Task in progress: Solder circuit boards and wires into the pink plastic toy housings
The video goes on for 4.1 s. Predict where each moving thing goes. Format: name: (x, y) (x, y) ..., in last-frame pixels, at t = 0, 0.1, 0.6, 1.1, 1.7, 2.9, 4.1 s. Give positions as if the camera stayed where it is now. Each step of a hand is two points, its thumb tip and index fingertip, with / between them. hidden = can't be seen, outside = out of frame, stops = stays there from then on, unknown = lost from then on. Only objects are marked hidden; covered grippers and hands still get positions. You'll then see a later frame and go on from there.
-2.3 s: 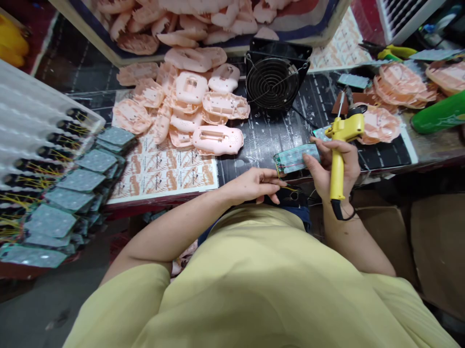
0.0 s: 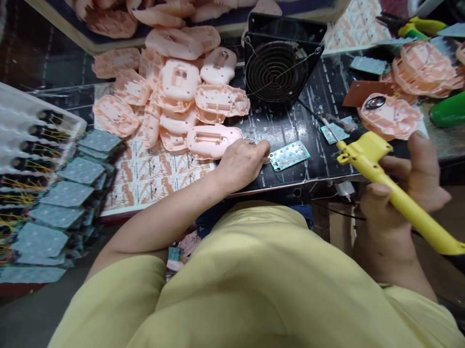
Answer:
yellow soldering gun: (378, 172) (385, 176) (361, 195) (364, 192) (309, 146) (365, 197) (348, 197)
left hand: (263, 156)/(262, 155) (263, 157)/(261, 158) (267, 159)/(261, 162) (270, 160)/(267, 162) (272, 161)/(274, 162) (266, 158)/(262, 160) (266, 159)/(263, 160)
right hand: (367, 187)/(410, 141) (370, 179)/(406, 145) (342, 196)/(361, 185) (351, 202)/(372, 168) (279, 166)/(288, 153) (341, 193)/(370, 169) (327, 198)/(336, 196)

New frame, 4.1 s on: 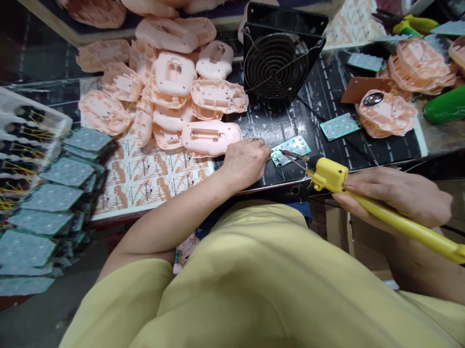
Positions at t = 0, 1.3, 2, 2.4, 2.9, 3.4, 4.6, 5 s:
yellow soldering gun: (350, 193) (352, 196) (340, 196) (337, 196) (336, 197) (342, 198) (327, 147) (322, 132)
right hand: (329, 195)/(339, 193) (330, 199)/(344, 192) (321, 200)/(333, 196) (320, 201)/(329, 198) (319, 201)/(327, 197) (323, 206)/(333, 201) unknown

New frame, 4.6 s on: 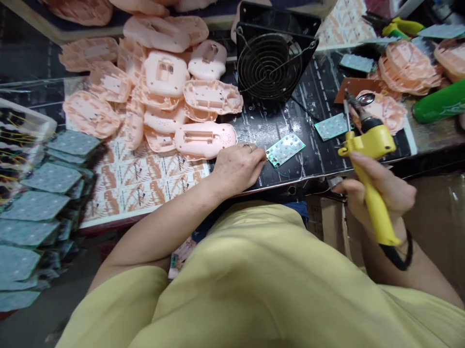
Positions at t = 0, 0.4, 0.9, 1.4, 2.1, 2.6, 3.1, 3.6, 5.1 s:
yellow soldering gun: (322, 147) (318, 133) (322, 144) (320, 144) (316, 146) (330, 151) (327, 154) (325, 155) (318, 156)
green circuit board with keypad and wires: (285, 150) (284, 149) (284, 158) (284, 156) (290, 159) (292, 159) (289, 162) (287, 166) (284, 167)
left hand: (263, 159)/(259, 161) (262, 165)/(257, 162) (262, 162)/(258, 162) (263, 157)/(263, 157) (270, 157)/(270, 159) (272, 158)/(268, 159) (273, 160)/(267, 166) (267, 164)/(262, 168) (266, 166)/(255, 173)

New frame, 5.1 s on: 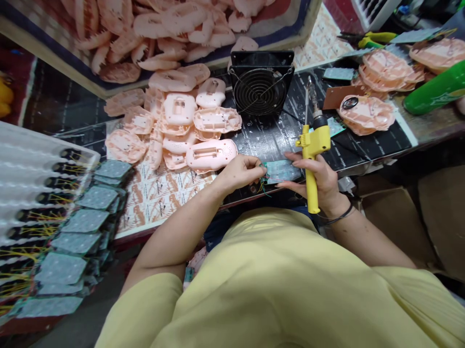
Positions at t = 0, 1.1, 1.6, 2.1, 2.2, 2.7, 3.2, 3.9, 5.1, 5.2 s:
left hand: (266, 171)/(257, 179) (274, 177)/(261, 176) (275, 176)/(262, 175) (275, 176)/(261, 176) (275, 176)/(262, 176) (274, 176)/(262, 176) (274, 176)/(263, 176) (266, 164)/(258, 178) (263, 169)/(264, 174) (263, 169)/(264, 175)

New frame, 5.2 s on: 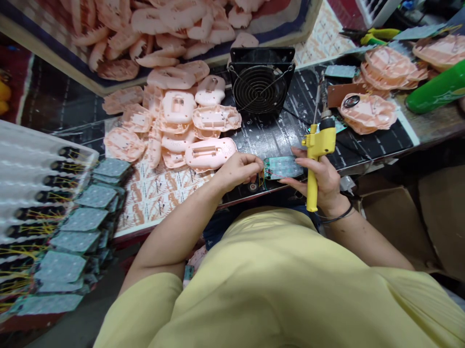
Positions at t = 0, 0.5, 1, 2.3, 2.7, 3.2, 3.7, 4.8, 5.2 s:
yellow soldering gun: (314, 157) (314, 157) (314, 158) (306, 158) stops
left hand: (262, 168)/(264, 174) (262, 168)/(263, 175) (262, 170)/(263, 175) (266, 161)/(264, 170) stops
right hand: (281, 182)/(295, 162) (281, 183)/(295, 163) (282, 183)/(296, 163) (275, 179)/(287, 161) (277, 178)/(287, 159) stops

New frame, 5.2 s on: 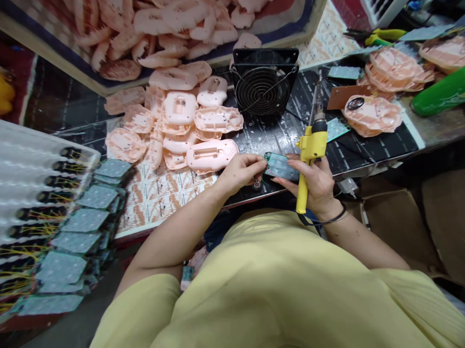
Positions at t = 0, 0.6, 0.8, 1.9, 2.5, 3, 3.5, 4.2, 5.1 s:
yellow soldering gun: (307, 159) (307, 160) (308, 159) (295, 164) (295, 165) (294, 164) (295, 165) (328, 147) (312, 151)
green circuit board with keypad and wires: (281, 166) (273, 169) (273, 171) (268, 169) (269, 170) (268, 170) (268, 170) (297, 166) (289, 168)
left hand: (270, 163)/(265, 172) (264, 159)/(266, 162) (268, 160)/(268, 164) (267, 155)/(267, 157) (266, 158)/(267, 157) (267, 156)/(267, 159) (267, 159)/(266, 158) (261, 162)/(266, 152) (264, 167)/(266, 167)
right hand: (277, 180)/(288, 160) (279, 184)/(292, 164) (282, 177)/(292, 164) (273, 179)/(279, 168) (274, 180)/(279, 168) (272, 179)/(277, 167) (273, 180)/(279, 168) (306, 168)/(313, 152) (289, 179)/(295, 160)

